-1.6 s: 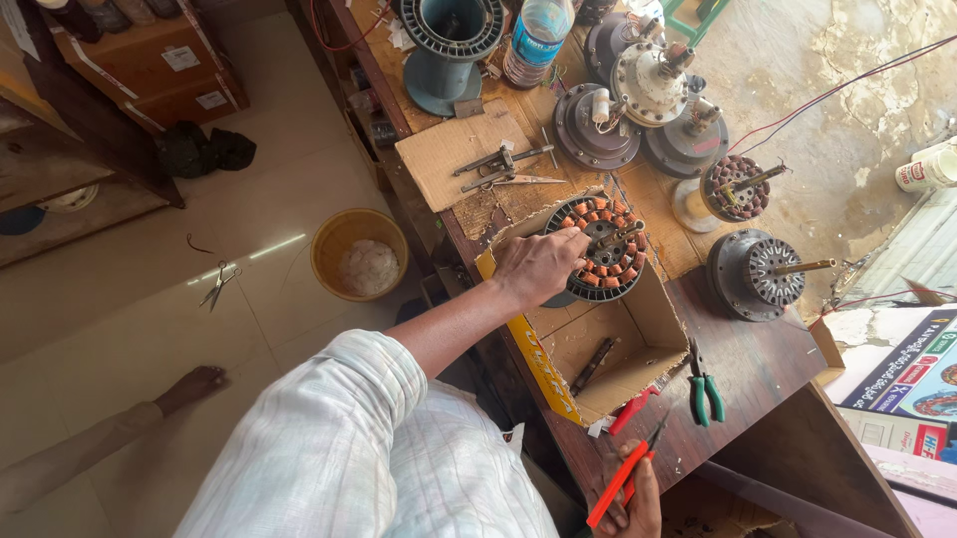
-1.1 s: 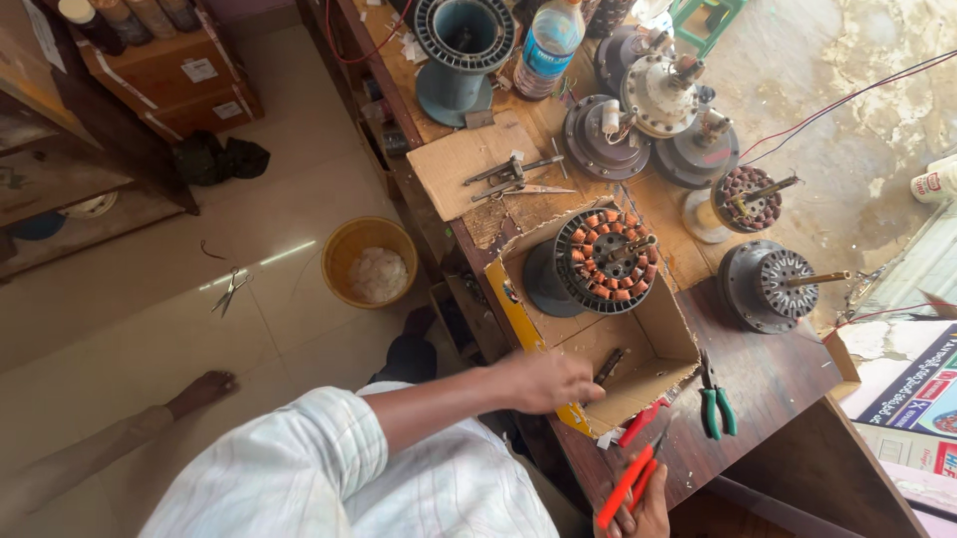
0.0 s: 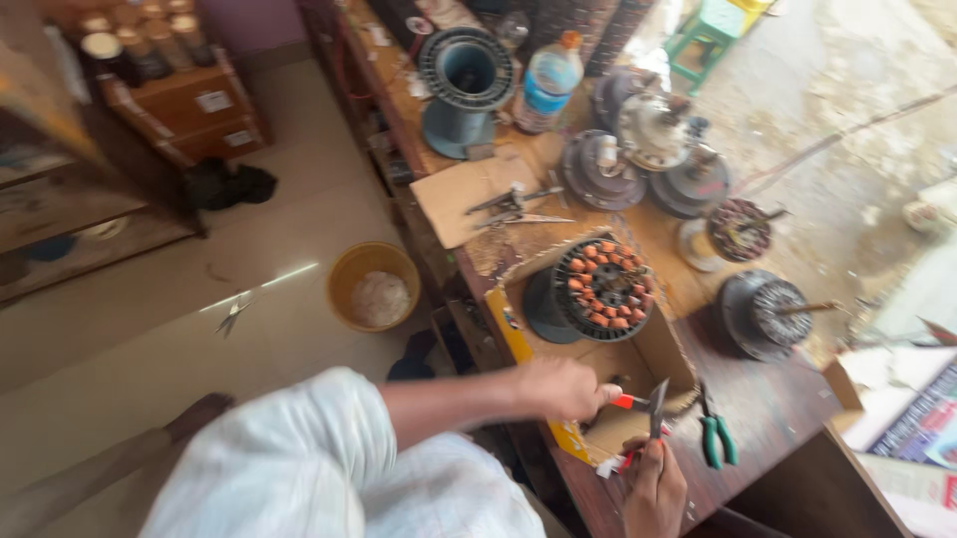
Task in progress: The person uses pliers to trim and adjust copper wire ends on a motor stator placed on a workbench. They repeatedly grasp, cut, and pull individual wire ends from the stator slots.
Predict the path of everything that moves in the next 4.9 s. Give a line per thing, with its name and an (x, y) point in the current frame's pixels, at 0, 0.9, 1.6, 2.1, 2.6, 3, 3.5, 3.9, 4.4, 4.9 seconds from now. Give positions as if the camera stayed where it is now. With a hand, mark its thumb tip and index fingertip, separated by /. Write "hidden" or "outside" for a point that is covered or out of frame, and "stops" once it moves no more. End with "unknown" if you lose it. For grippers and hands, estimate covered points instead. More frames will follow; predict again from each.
red-handled cutting pliers: (646, 409) (579, 374) (586, 355) (586, 353) (581, 352) (593, 353) (594, 347) (591, 345) (582, 343) (581, 345)
left hand: (622, 398)/(579, 412) (619, 308)/(631, 261) (649, 294)/(648, 261) (649, 292)/(653, 268) (645, 292)/(665, 258) (643, 292)/(651, 269) (647, 295)/(649, 271) (648, 295)/(650, 273) (648, 313)/(666, 279) (515, 314)/(500, 323)
right hand: (649, 438)/(626, 436) (603, 402)/(592, 381) (606, 370)/(589, 365) (605, 361)/(586, 369) (599, 355)/(582, 364) (604, 376)/(609, 356) (608, 367)/(610, 353) (601, 368)/(594, 360) (584, 368)/(576, 359) (606, 381)/(590, 374)

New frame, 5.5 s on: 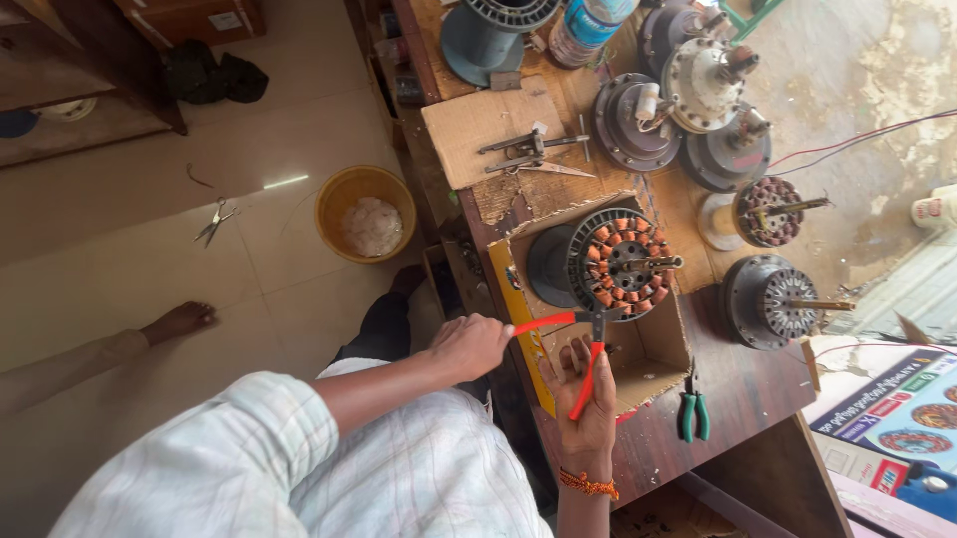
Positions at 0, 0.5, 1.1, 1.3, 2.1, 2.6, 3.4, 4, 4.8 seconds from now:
red-handled cutting pliers: (585, 326) (585, 332) (578, 321) (579, 323) (576, 340) (573, 341) (637, 427) (611, 377) (585, 324)
left hand: (510, 327)/(493, 344) (524, 358)/(498, 358) (659, 284)/(669, 254) (661, 284)/(667, 255) (649, 276)/(665, 259) (648, 277)/(663, 258) (614, 379)/(596, 400) (587, 369)/(556, 366) (666, 270)/(658, 226)
right hand: (602, 358)/(587, 337) (581, 345)/(533, 326) (563, 344)/(538, 326) (565, 342)/(541, 325) (545, 357)/(540, 337) (558, 356)/(561, 339) (655, 449)/(634, 426) (625, 412)/(621, 388) (604, 356)/(587, 341)

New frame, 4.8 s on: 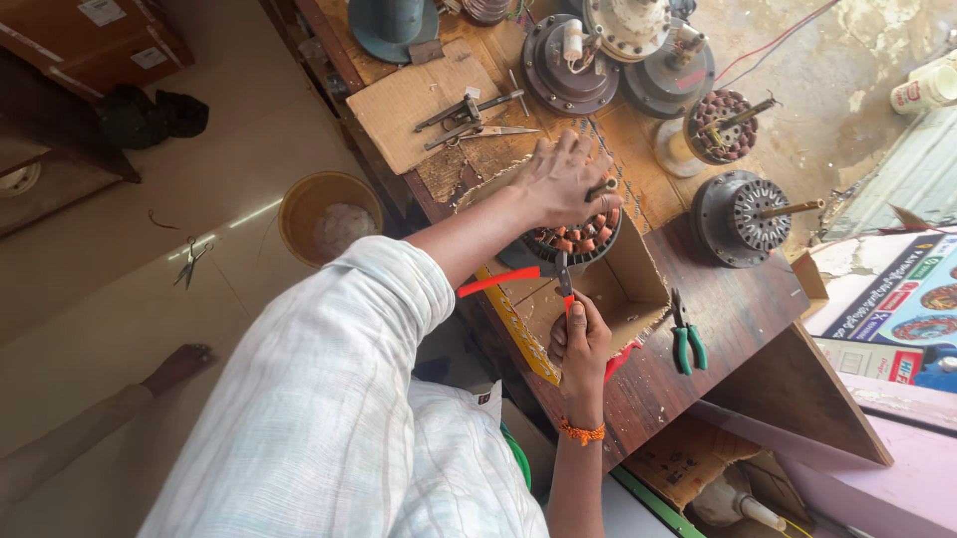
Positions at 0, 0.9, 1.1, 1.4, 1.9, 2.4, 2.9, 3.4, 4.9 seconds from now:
red-handled cutting pliers: (552, 278) (537, 287) (542, 283) (547, 283) (546, 285) (554, 280) (558, 280) (554, 283) (540, 296)
left hand: (619, 205)/(604, 163) (606, 232)/(605, 173) (600, 233)/(607, 178) (605, 223)/(614, 185) (603, 226)/(616, 188) (606, 225)/(619, 185) (615, 226)/(625, 181) (470, 291)/(458, 299) (625, 222)/(640, 186)
right hand: (576, 305)/(557, 294) (558, 292)/(543, 302) (564, 291)/(549, 300) (567, 305)/(552, 306) (576, 301)/(562, 297) (571, 298)/(565, 289) (574, 297)/(564, 286) (590, 315)/(574, 290) (516, 303)/(506, 307)

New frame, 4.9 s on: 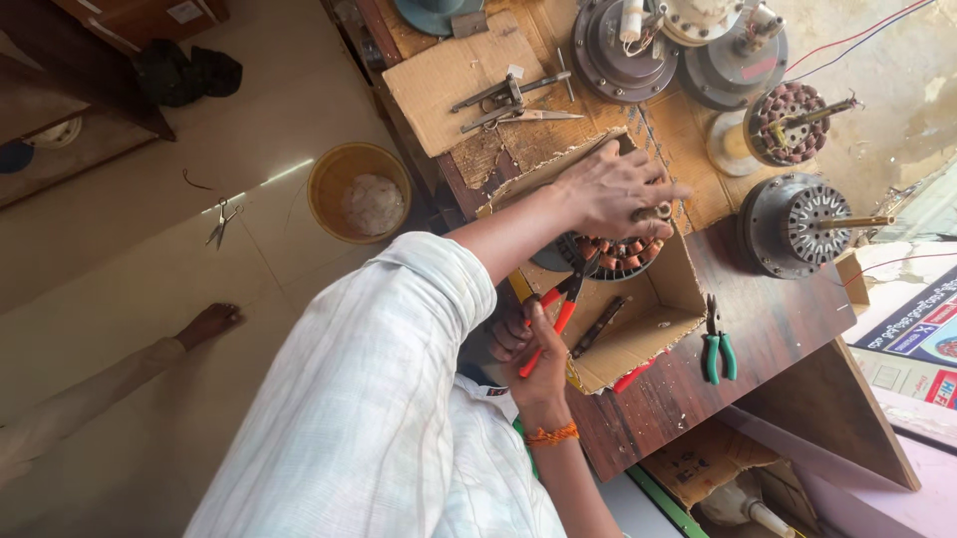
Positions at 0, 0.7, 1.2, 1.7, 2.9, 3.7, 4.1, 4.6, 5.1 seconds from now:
red-handled cutting pliers: (564, 299) (570, 299) (597, 340) (620, 354) (637, 370) (573, 307) (573, 292) stops
left hand: (664, 228)/(684, 190) (648, 214)/(670, 188) (653, 223)/(674, 198) (623, 222)/(635, 191) (596, 360)/(598, 378) (586, 243)/(605, 193) (621, 230)/(686, 170) (648, 240)/(660, 205) (654, 241)/(669, 205)
right hand: (539, 304)/(528, 307) (567, 323)/(570, 298) (578, 353)/(560, 339) (620, 367)/(587, 351) (654, 383)/(628, 360) (592, 343)/(582, 320) (596, 327)/(579, 307) (592, 320)/(565, 314) (595, 300)/(567, 303)

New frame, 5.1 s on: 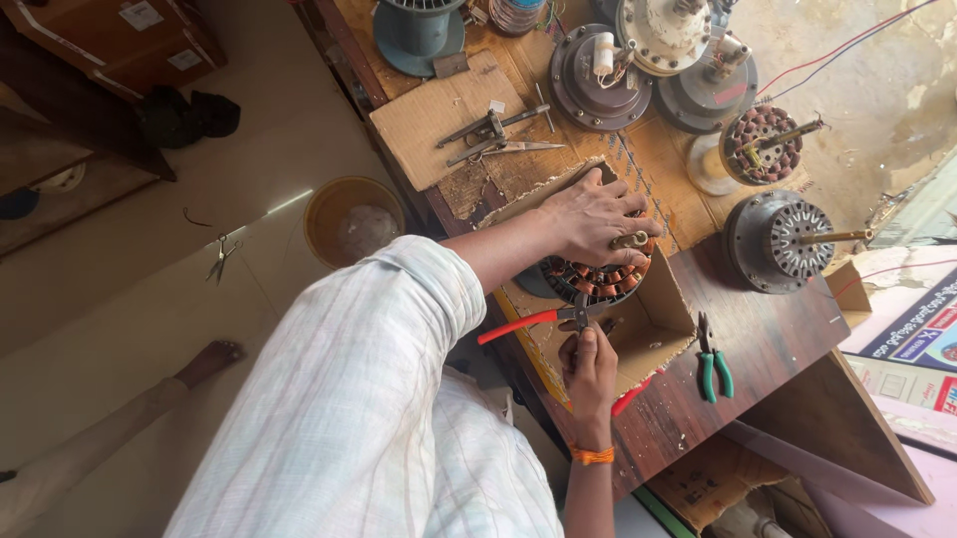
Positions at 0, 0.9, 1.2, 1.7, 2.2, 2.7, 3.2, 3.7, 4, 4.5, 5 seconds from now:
red-handled cutting pliers: (568, 317) (563, 322) (557, 317) (569, 307) (562, 300) (570, 302) (586, 306) (584, 304) (584, 318) (590, 322) (581, 324)
left hand: (643, 268)/(656, 232) (639, 261)/(650, 224) (628, 258)/(648, 224) (635, 247)/(668, 211) (630, 249)/(648, 218) (639, 254)/(659, 218) (659, 253)/(677, 194) (561, 293)/(563, 262) (512, 345)/(508, 328) (518, 378)/(517, 376) (515, 383)/(512, 381)
right hand: (589, 327)/(562, 331) (583, 344)/(560, 330) (573, 343)/(555, 338) (585, 337)/(564, 332) (580, 321)/(570, 326) (594, 321)/(577, 324) (603, 329)/(582, 330) (611, 348)/(595, 357) (617, 352)/(602, 358) (623, 352)/(611, 346) (582, 351)/(526, 340)

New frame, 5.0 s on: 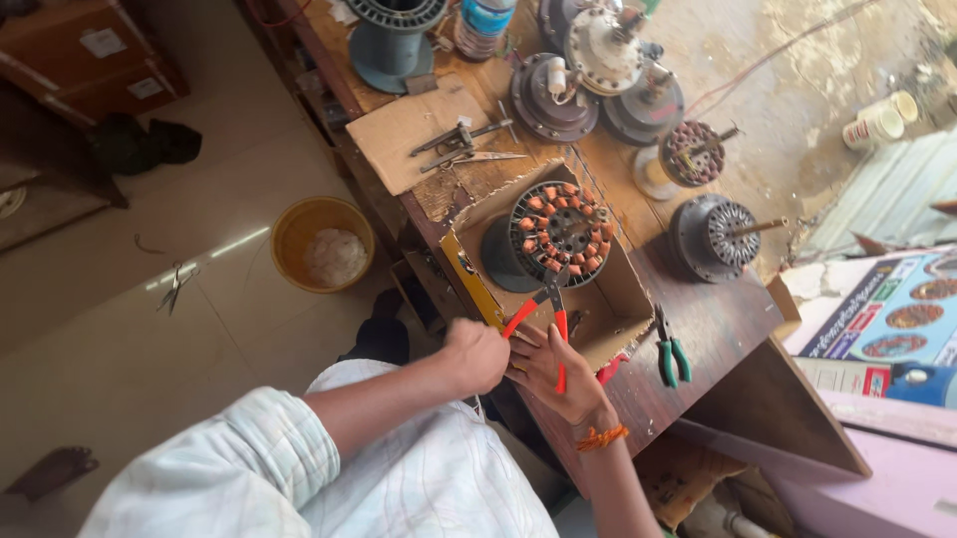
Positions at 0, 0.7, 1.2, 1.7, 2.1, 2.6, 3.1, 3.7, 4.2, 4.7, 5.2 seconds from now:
red-handled cutting pliers: (547, 303) (538, 302) (544, 307) (558, 321) (624, 367) (659, 376) (661, 354) (588, 328) (563, 307) stops
left hand: (490, 367)/(487, 367) (610, 240)/(606, 208) (610, 239)/(610, 204) (604, 237)/(604, 205) (610, 241)/(609, 206) (607, 278)/(612, 246) (639, 337)/(618, 389) (583, 286)/(582, 255) (586, 245)/(603, 201) (579, 244)/(601, 219) (615, 239)/(608, 211)
right hand: (550, 321)/(499, 319) (527, 326)/(504, 320) (516, 334)/(522, 337) (543, 339)/(529, 337) (608, 371)/(588, 363) (673, 401)/(644, 362) (683, 364)/(650, 359) (601, 357)/(605, 328) (581, 329)/(578, 305) (577, 322)/(557, 316) (573, 308)/(556, 326)

